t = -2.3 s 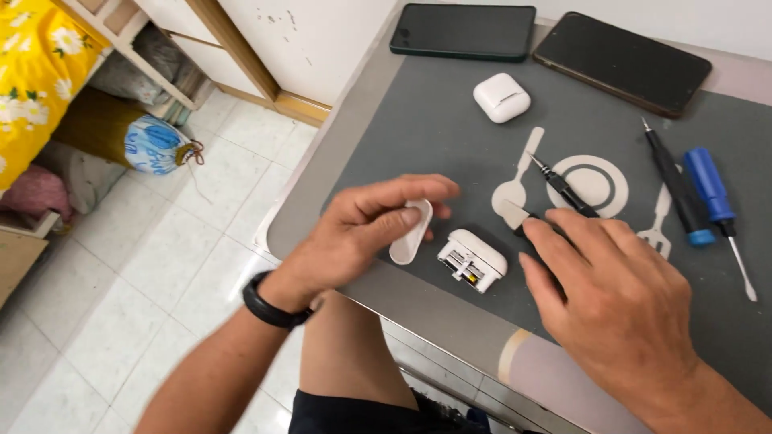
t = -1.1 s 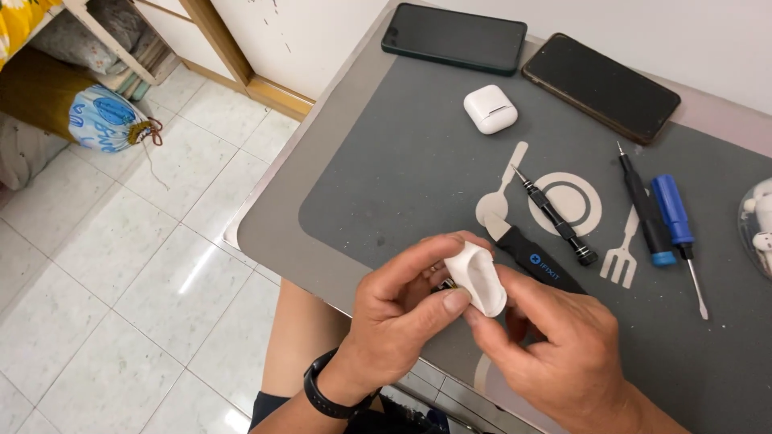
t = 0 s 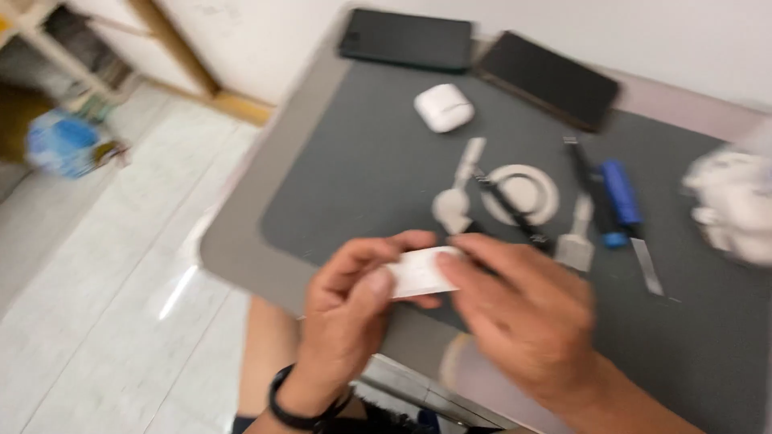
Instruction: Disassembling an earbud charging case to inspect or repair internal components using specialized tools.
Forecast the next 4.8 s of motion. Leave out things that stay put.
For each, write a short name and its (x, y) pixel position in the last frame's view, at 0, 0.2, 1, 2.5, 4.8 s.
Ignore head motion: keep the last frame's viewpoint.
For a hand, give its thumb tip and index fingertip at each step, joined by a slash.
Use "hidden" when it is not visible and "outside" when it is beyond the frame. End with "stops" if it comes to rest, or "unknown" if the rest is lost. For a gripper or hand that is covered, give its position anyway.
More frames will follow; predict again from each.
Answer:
white earbud case outer shell: (422, 272) (407, 261) (318, 220) (370, 240) (358, 245)
black screwdriver with blue cap: (594, 193) (594, 193) (594, 193) (480, 269) hidden
left hand: (385, 280)/(399, 260) (396, 274)/(391, 247) (306, 202)/(315, 179) (355, 223)/(375, 195) (348, 227)/(361, 203)
right hand: (467, 264)/(443, 260) (461, 251)/(451, 241) (688, 202)/(685, 192) (467, 274)/(489, 262) unknown

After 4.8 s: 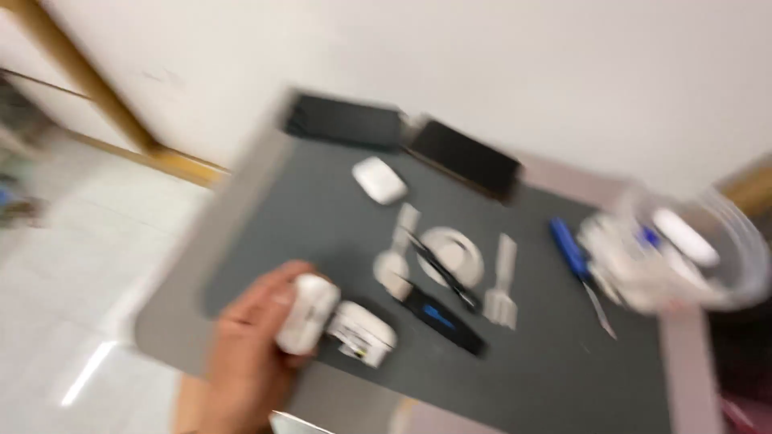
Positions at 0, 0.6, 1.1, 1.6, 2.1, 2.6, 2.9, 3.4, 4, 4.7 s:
white earbud case outer shell: (306, 313) (270, 330) (275, 335) (290, 320) (286, 310) (285, 310) (284, 311) (283, 312) (284, 332) (289, 330)
black screwdriver with blue cap: hidden (434, 370) (332, 387) (327, 371) (348, 350) (347, 356) (346, 355) (346, 357) (366, 372) (379, 352)
left hand: (297, 296)/(310, 271) (248, 281)/(298, 295) (239, 272)/(311, 302) (256, 265)/(315, 283) (256, 266)/(304, 275) (256, 265)/(307, 275) (256, 265)/(306, 276) (254, 266)/(305, 277) (254, 288)/(302, 294) (247, 281)/(312, 288)

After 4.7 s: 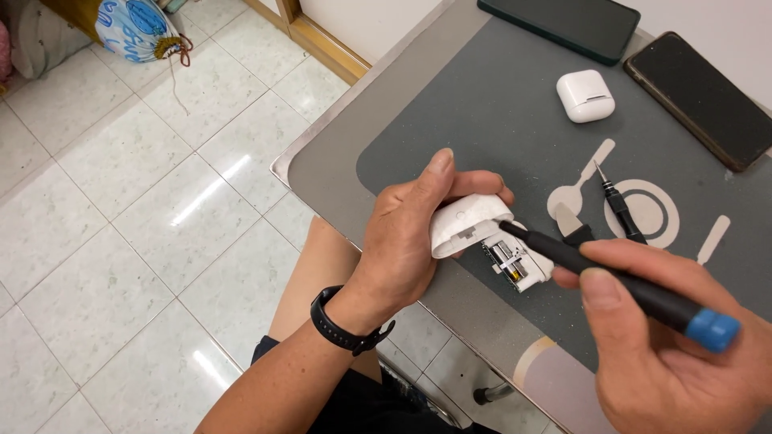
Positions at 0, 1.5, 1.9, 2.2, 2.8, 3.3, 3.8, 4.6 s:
black screwdriver with blue cap: (613, 282) (596, 290) (581, 294) (593, 296) (590, 298) (583, 306) (562, 300) (581, 303)
left hand: (448, 154)/(504, 188) (452, 153)/(505, 189) (458, 151)/(509, 191) (462, 157)/(511, 195) (462, 155)/(513, 195) (461, 154)/(515, 205) (467, 161)/(518, 214) (468, 160)/(515, 217)
right hand: (591, 262)/(590, 245) (561, 273)/(582, 254) (547, 274)/(563, 267) (561, 269)/(577, 264) (553, 274)/(569, 266) (555, 293)/(559, 270) (538, 292)/(534, 270) (554, 310)/(538, 281)

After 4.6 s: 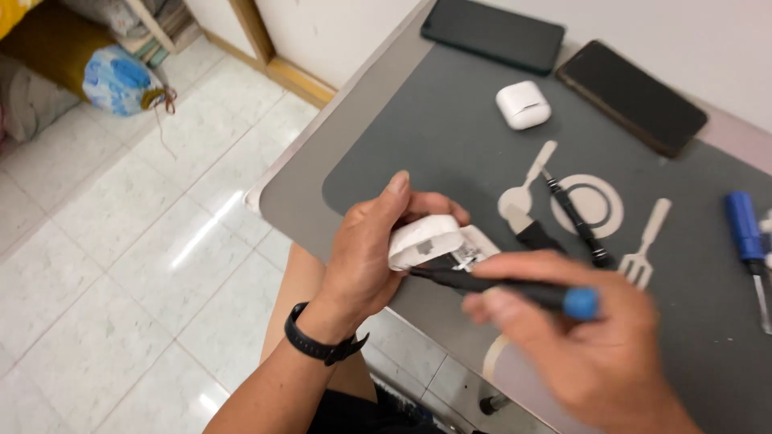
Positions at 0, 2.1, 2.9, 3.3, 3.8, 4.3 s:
white earbud case outer shell: (425, 241) (384, 148) stops
earbud case inner battery assembly: (468, 254) (468, 254) (479, 249) (490, 242) (474, 225) (486, 232)
white earbud case lid: (481, 241) (481, 241) (486, 223) (503, 220) (506, 237) (508, 257)
black screwdriver with blue cap: (503, 287) (538, 268) (554, 238) stops
left hand: (407, 175)/(457, 220) (301, 368)/(269, 417) (469, 222)/(483, 192) (491, 236)/(492, 194) (482, 232)/(487, 214) (483, 245)/(486, 211)
right hand: (492, 298)/(478, 274) (578, 299)/(524, 275) (499, 246)/(498, 209) (517, 242)/(501, 211) (513, 237)/(517, 219) (508, 268)/(518, 251)

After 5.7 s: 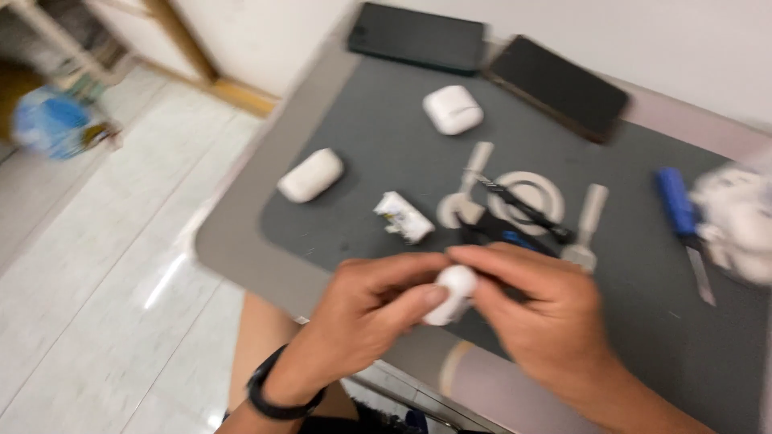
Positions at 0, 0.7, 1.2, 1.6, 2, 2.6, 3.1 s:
white earbud case lid: (450, 294) (421, 289) (443, 296) (396, 252) (401, 240) (384, 252) (376, 251)
black iFixit pry tool with metal blade: (508, 235) (508, 235) (508, 235) (508, 235) (509, 243) (515, 241) (445, 301)
slim black precision screwdriver: (525, 209) (525, 209) (525, 209) (525, 209) (525, 209) (515, 183) (498, 186)
left hand: (443, 291)/(458, 272) (434, 307)/(438, 251) (435, 288)/(455, 274) (405, 265)/(405, 212) (419, 256)/(424, 201) (362, 229)/(396, 202) (360, 234)/(386, 202)
right hand: (464, 277)/(454, 254) (452, 284)/(456, 288) (468, 267)/(470, 288) (526, 265)/(541, 237) (533, 273)/(535, 250) (523, 256)/(513, 210) (455, 326)/(453, 269)

